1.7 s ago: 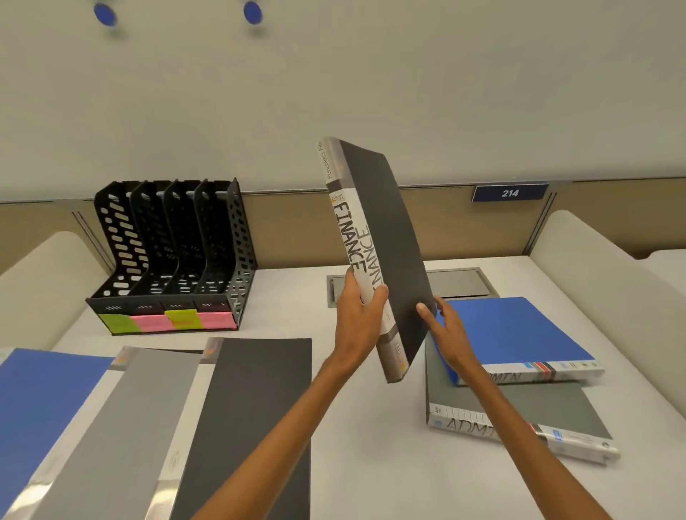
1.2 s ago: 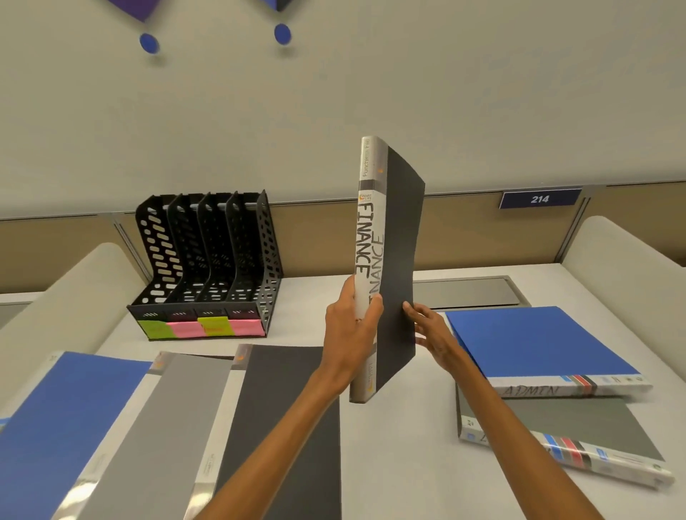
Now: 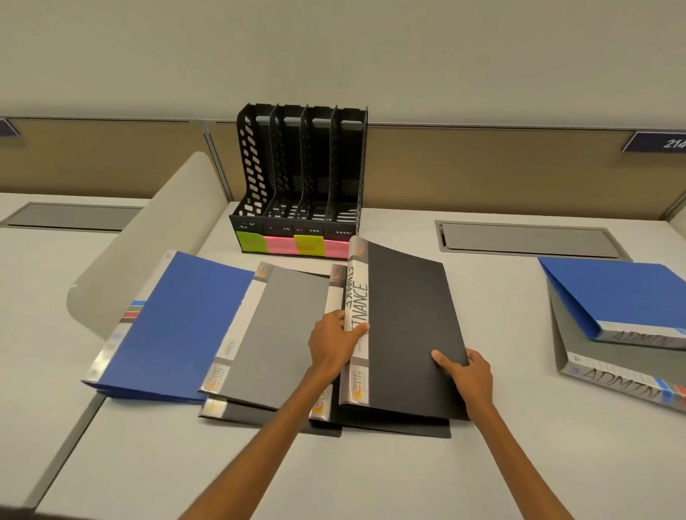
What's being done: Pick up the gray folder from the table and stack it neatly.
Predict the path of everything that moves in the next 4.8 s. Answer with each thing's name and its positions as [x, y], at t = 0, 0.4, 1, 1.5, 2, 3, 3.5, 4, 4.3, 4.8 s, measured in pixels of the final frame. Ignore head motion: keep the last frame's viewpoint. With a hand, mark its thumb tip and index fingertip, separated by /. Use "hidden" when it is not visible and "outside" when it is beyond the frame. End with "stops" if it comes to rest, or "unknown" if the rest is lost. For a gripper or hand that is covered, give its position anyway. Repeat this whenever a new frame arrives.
black FINANCE folder: [402, 330] [387, 338] [384, 340] stops
blue ADMIN folder: [624, 298] [624, 298] [624, 298] [624, 298] [624, 298] [622, 304] [626, 286] [611, 250] [587, 242] [588, 232]
left hand: [366, 321]/[351, 313] [340, 342]/[331, 324] [349, 349]/[339, 321] [409, 354]/[403, 330] [574, 345]/[564, 327] [621, 358]/[607, 337] [626, 297]/[627, 267] outside/[679, 181] outside/[636, 211] outside/[632, 223]
right hand: [435, 352]/[455, 352] [414, 364]/[442, 358] [418, 369]/[438, 354] [478, 352]/[481, 345] [657, 332]/[646, 337] outside outside outside/[677, 318] [667, 307]/[652, 312] [646, 299]/[622, 313]

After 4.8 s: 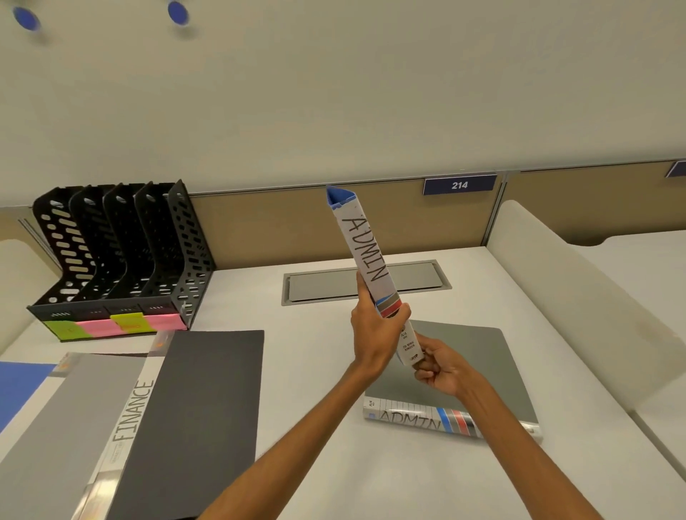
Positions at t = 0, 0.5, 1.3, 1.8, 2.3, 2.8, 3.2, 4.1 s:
blue ADMIN folder: [375, 273] [370, 271] [314, 277] [261, 310] [272, 388] [275, 397] [281, 401] [281, 401]
gray ADMIN folder: [456, 375] [456, 375] [456, 375] [456, 375] [456, 375] [456, 375] [456, 375] [441, 371]
left hand: [409, 307]/[366, 268] [396, 302]/[360, 267] [319, 296]/[291, 269] [209, 314]/[201, 288] [221, 394]/[214, 374] [225, 419]/[217, 391] [262, 398]/[268, 389] [390, 404]/[368, 391]
right hand: [409, 332]/[400, 348] [391, 331]/[376, 346] [341, 314]/[346, 319] [298, 329]/[302, 333] [302, 398]/[328, 390] [310, 416]/[329, 391] [350, 391]/[350, 380] [496, 409]/[528, 406]

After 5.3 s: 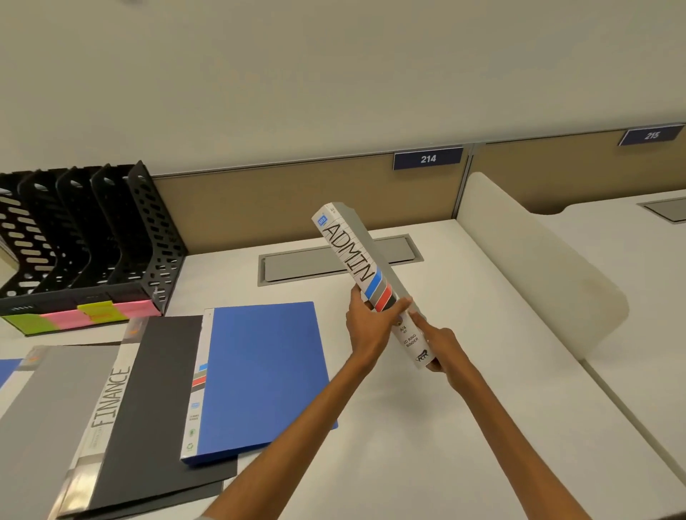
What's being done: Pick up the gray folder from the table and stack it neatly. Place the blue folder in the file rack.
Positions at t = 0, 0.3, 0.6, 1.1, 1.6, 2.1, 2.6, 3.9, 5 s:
gray ADMIN folder: [373, 281] [367, 261] [353, 248] [351, 227] [327, 268] [299, 346] [300, 353] [331, 316] [331, 316]
blue HR folder: [6, 369] [6, 369] [6, 369] [6, 369] [6, 369] [6, 369] [6, 369] [6, 369] outside
left hand: [405, 297]/[369, 278] [380, 283]/[356, 268] [367, 268]/[345, 251] [362, 251]/[348, 230] [299, 278]/[287, 269] [241, 345]/[223, 331] [214, 382]/[193, 356] [2, 453]/outside outside
right hand: [412, 311]/[412, 338] [385, 305]/[388, 318] [372, 288]/[386, 288] [373, 233]/[371, 238] [360, 295]/[362, 299] [319, 369]/[335, 367] [298, 385]/[328, 369] [47, 421]/[60, 404] outside

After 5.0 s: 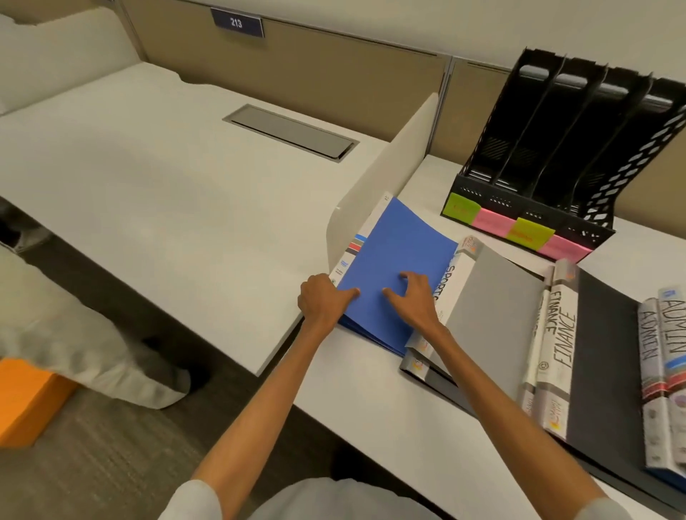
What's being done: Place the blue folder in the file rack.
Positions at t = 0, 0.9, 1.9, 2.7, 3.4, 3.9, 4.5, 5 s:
blue HR folder: [391, 268] [412, 234] [578, 28] [541, 94] [517, 99] [514, 94] [513, 101] [515, 103]
left hand: [360, 288]/[333, 287] [392, 246]/[388, 240] [530, 160]/[503, 112] [503, 166]/[492, 126] [487, 178]/[473, 162] [484, 172]/[455, 178] [486, 176]/[464, 161] [490, 170]/[468, 162]
right hand: [384, 289]/[401, 275] [408, 218]/[421, 224] [521, 53]/[596, 9] [505, 102]/[560, 77] [528, 40]/outside [526, 34]/outside [528, 40]/[563, 4] [537, 29]/[564, 12]

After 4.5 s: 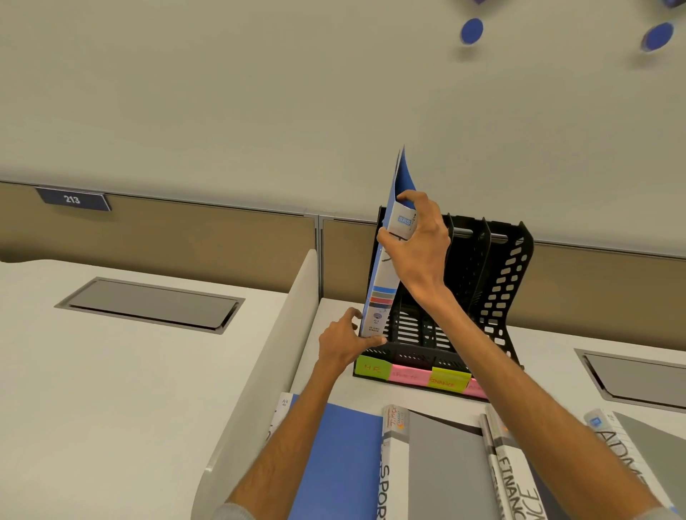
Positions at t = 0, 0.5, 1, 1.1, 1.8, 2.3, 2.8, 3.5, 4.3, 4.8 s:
blue HR folder: [387, 263] [389, 264] [386, 266] [387, 265] [384, 269] [375, 285] [371, 285] [377, 288] stops
blue HR folder: [334, 461] [334, 461] [334, 461] [334, 461] [334, 461] [334, 461] [334, 461] [334, 461] [320, 466] [321, 474]
left hand: [386, 336]/[359, 318] [388, 329]/[364, 318] [384, 333]/[362, 329] [384, 334]/[362, 330] [384, 334]/[362, 330] [389, 339]/[359, 328] [386, 349]/[353, 334] [326, 422]/[311, 395] outside outside
right hand: [382, 227]/[402, 197] [387, 219]/[405, 202] [381, 221]/[381, 199] [385, 217]/[384, 206] [381, 209]/[382, 214] [365, 233]/[367, 241] [358, 241]/[362, 230] [365, 373]/[363, 378] outside/[329, 487] outside/[332, 494]

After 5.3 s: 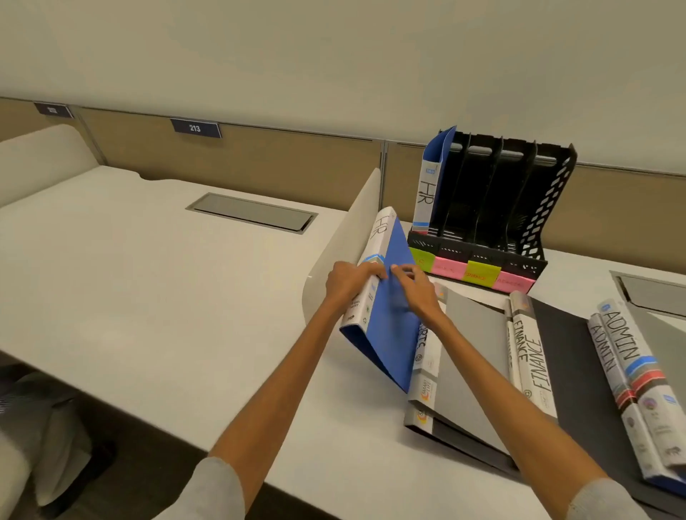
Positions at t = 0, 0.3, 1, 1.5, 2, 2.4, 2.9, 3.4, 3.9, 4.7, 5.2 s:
blue HR folder: [386, 295] [416, 247] [468, 183] [448, 198] [444, 200] [452, 191] [447, 189] [447, 185] [447, 185] [455, 181] [458, 180]
left hand: [386, 275]/[372, 274] [432, 245]/[412, 240] [487, 205]/[452, 193] [469, 202]/[439, 191] [447, 235]/[424, 220] [444, 233]/[418, 217] [444, 229]/[416, 217] [442, 226]/[415, 219] [440, 223]/[414, 215] [437, 226]/[412, 216] [445, 226]/[412, 218]
right hand: [394, 266]/[398, 270] [450, 194]/[443, 201] [491, 62]/[521, 28] [461, 87]/[455, 91] [455, 95]/[453, 103] [469, 91]/[460, 99] [458, 93]/[453, 94] [460, 95]/[449, 99] [460, 93]/[453, 101] [482, 107]/[478, 104] [488, 104]/[482, 103]

